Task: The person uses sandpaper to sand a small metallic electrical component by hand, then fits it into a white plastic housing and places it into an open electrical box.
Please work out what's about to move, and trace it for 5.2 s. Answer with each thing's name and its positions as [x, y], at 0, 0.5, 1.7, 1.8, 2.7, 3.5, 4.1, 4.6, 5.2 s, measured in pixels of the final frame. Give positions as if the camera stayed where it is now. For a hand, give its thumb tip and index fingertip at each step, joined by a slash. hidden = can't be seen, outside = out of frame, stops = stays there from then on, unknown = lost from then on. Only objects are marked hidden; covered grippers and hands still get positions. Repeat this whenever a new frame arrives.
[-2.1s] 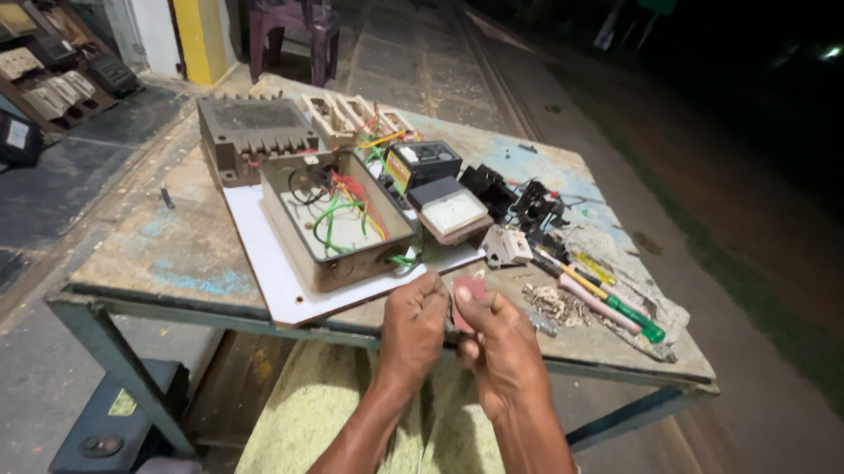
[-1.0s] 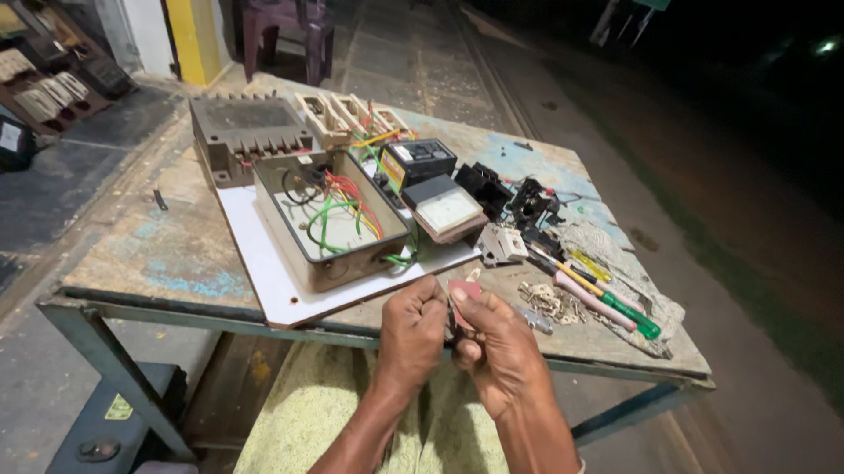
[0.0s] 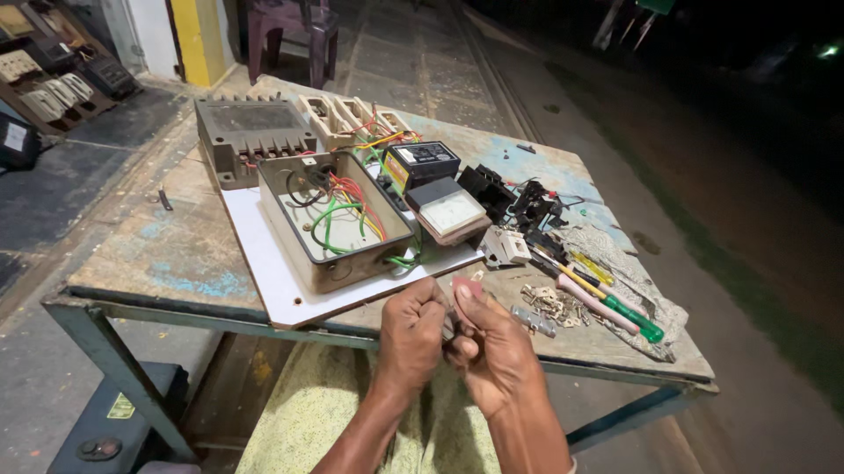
reddish sandpaper piece: [467, 294] [465, 296] [462, 295] [461, 293] [471, 296] [480, 306] [467, 323] [476, 309] [510, 310]
small gray metal component: [448, 325] [445, 329] [441, 329] [446, 329] [446, 324] [430, 316] [426, 308] [444, 305] [440, 312]
left hand: [437, 306]/[443, 321] [436, 300]/[438, 318] [435, 291]/[435, 310] [435, 304]/[441, 320] [432, 299]/[439, 313] [417, 295]/[427, 308] [406, 275]/[422, 256] [437, 291]/[442, 276] [438, 324]/[454, 303]
right hand: [466, 292]/[468, 297] [461, 296]/[463, 304] [458, 296]/[458, 297] [458, 288]/[461, 298] [467, 294]/[463, 298] [478, 302]/[488, 291] [445, 334]/[451, 316] [450, 332]/[454, 303] [509, 311]/[504, 291]

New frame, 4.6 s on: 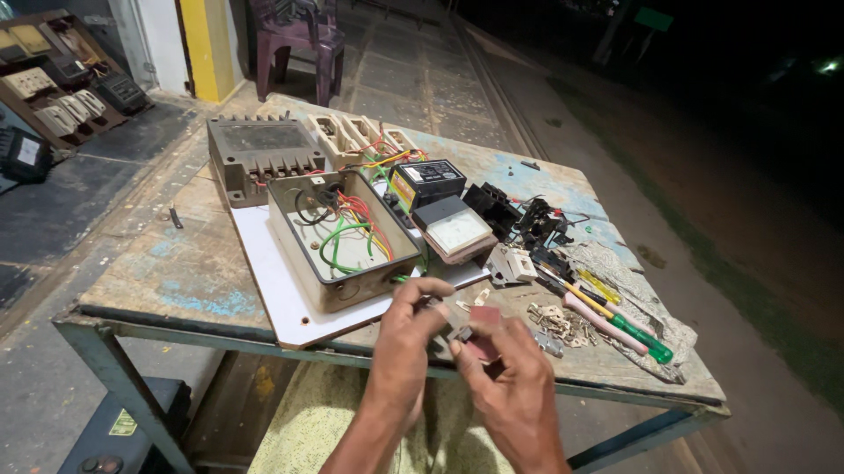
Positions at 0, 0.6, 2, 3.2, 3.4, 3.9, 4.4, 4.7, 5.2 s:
reddish sandpaper piece: [484, 327] [518, 328] [469, 306] [467, 297] [463, 314] [464, 299] stops
small gray metal component: [451, 323] [448, 329] [441, 322] [443, 320] [439, 314] stops
left hand: [444, 308]/[449, 293] [446, 342]/[461, 321] [429, 333]/[438, 311] [429, 332]/[439, 308] [424, 326]/[435, 302] [422, 326]/[434, 303] [430, 323]/[435, 305] [426, 321]/[431, 299] [424, 324]/[434, 302]
right hand: [458, 350]/[462, 321] [516, 329]/[511, 309] [460, 299]/[473, 315] [460, 291]/[474, 306] [457, 303]/[473, 317] [455, 293]/[472, 313] [459, 297]/[473, 312] [457, 293]/[472, 311] [451, 288]/[472, 310]

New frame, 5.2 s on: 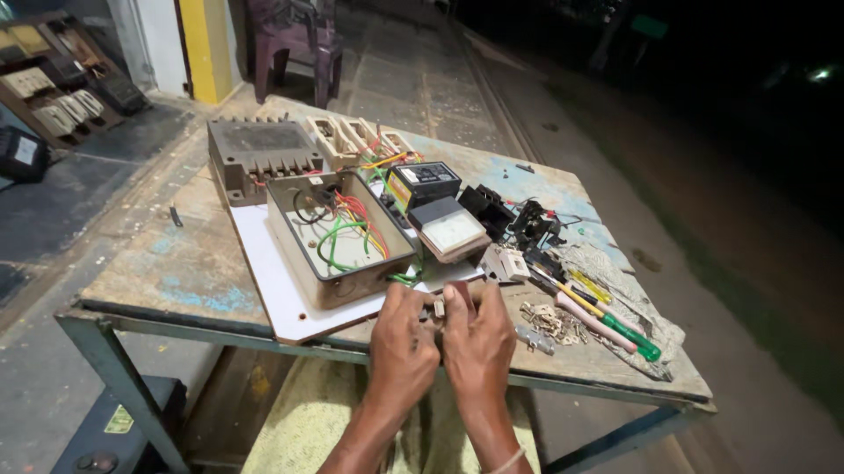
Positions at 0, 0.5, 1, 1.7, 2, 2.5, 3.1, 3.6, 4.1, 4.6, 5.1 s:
reddish sandpaper piece: [459, 295] [461, 308] [458, 291] [458, 296] [456, 294] [459, 305] [458, 298] [459, 303] [454, 289] [493, 305] [473, 316]
left hand: [422, 322]/[432, 301] [427, 324]/[430, 303] [424, 327]/[432, 305] [424, 326]/[431, 305] [424, 326]/[431, 304] [420, 319]/[428, 298] [422, 325]/[431, 303] [424, 321]/[430, 300] [421, 328]/[431, 308] [431, 322]/[434, 295] [431, 322]/[438, 281]
right hand: [449, 287]/[470, 309] [455, 302]/[469, 318] [452, 286]/[467, 298] [451, 289]/[466, 305] [451, 291]/[466, 301] [451, 298]/[467, 314] [450, 296]/[466, 312] [453, 300]/[469, 313] [447, 285]/[463, 303] [497, 295]/[484, 302] [485, 316]/[468, 297]

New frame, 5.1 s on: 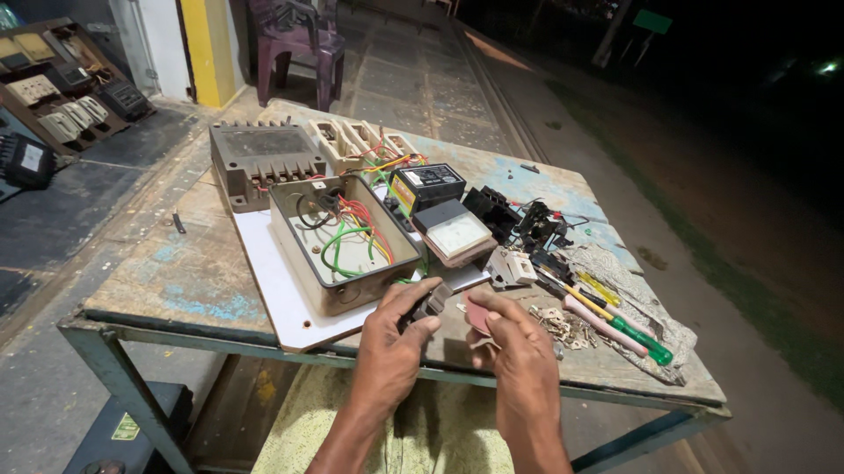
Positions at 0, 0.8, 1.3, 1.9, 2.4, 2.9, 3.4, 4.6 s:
reddish sandpaper piece: [479, 317] [464, 325] [456, 319] [453, 310] stops
small gray metal component: [430, 304] [435, 317] stops
left hand: [436, 324]/[442, 283] [434, 334]/[435, 312] [437, 335]/[441, 313] [436, 335]/[438, 315] stops
right hand: [490, 317]/[472, 299] [465, 316]/[462, 319] [456, 314]/[456, 316] [454, 304]/[463, 311] [452, 306]/[462, 313] [452, 301]/[460, 310] [455, 307]/[465, 314] [452, 302]/[460, 308]

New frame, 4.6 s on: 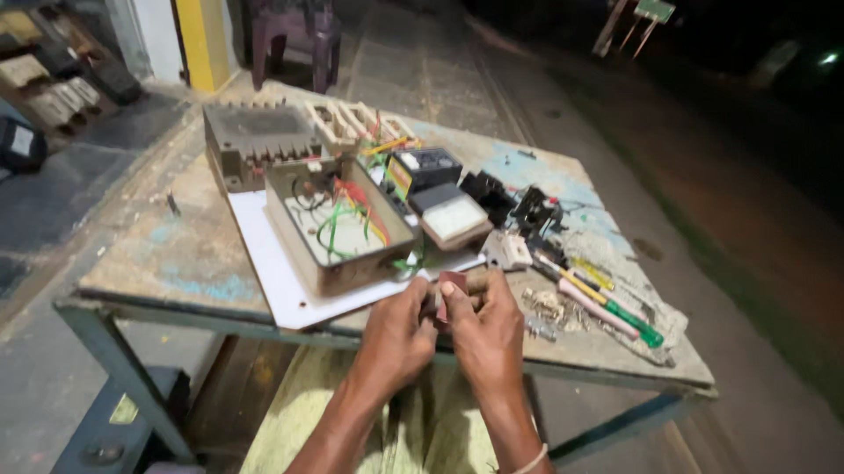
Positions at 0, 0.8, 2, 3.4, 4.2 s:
right hand: [447, 283]/[455, 290] [448, 283]/[461, 289] [460, 294]/[462, 304] stops

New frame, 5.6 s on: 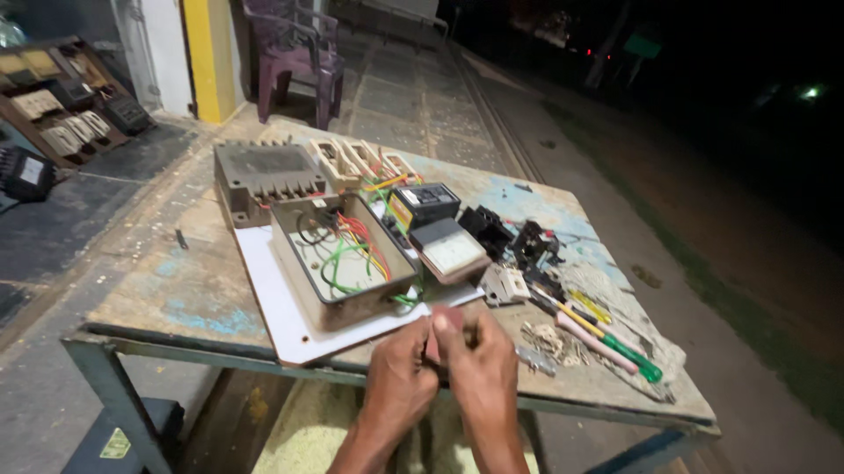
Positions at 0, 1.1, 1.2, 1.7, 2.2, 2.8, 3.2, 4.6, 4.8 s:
reddish sandpaper piece: [444, 330] [449, 338] [451, 324] [451, 328] [449, 335] [457, 335] [454, 335] [461, 339] [462, 324]
small gray metal component: [426, 348] [428, 349] [431, 346] [431, 350] [428, 349] [436, 351] [433, 348] [441, 352] [444, 350]
left hand: [431, 345]/[439, 326] [433, 350]/[442, 336] [423, 355]/[441, 334] [427, 353]/[442, 332] [437, 346]/[447, 324] [434, 356]/[446, 336] [444, 343]/[447, 329] [458, 339]/[455, 333] [443, 353]/[456, 334]
right hand: [442, 320]/[450, 331] [445, 324]/[449, 334] [448, 319]/[450, 325] [447, 320]/[449, 327] [445, 326]/[449, 338] [452, 326]/[456, 339] [451, 324]/[453, 334] [461, 330]/[465, 343] [460, 314]/[465, 328]

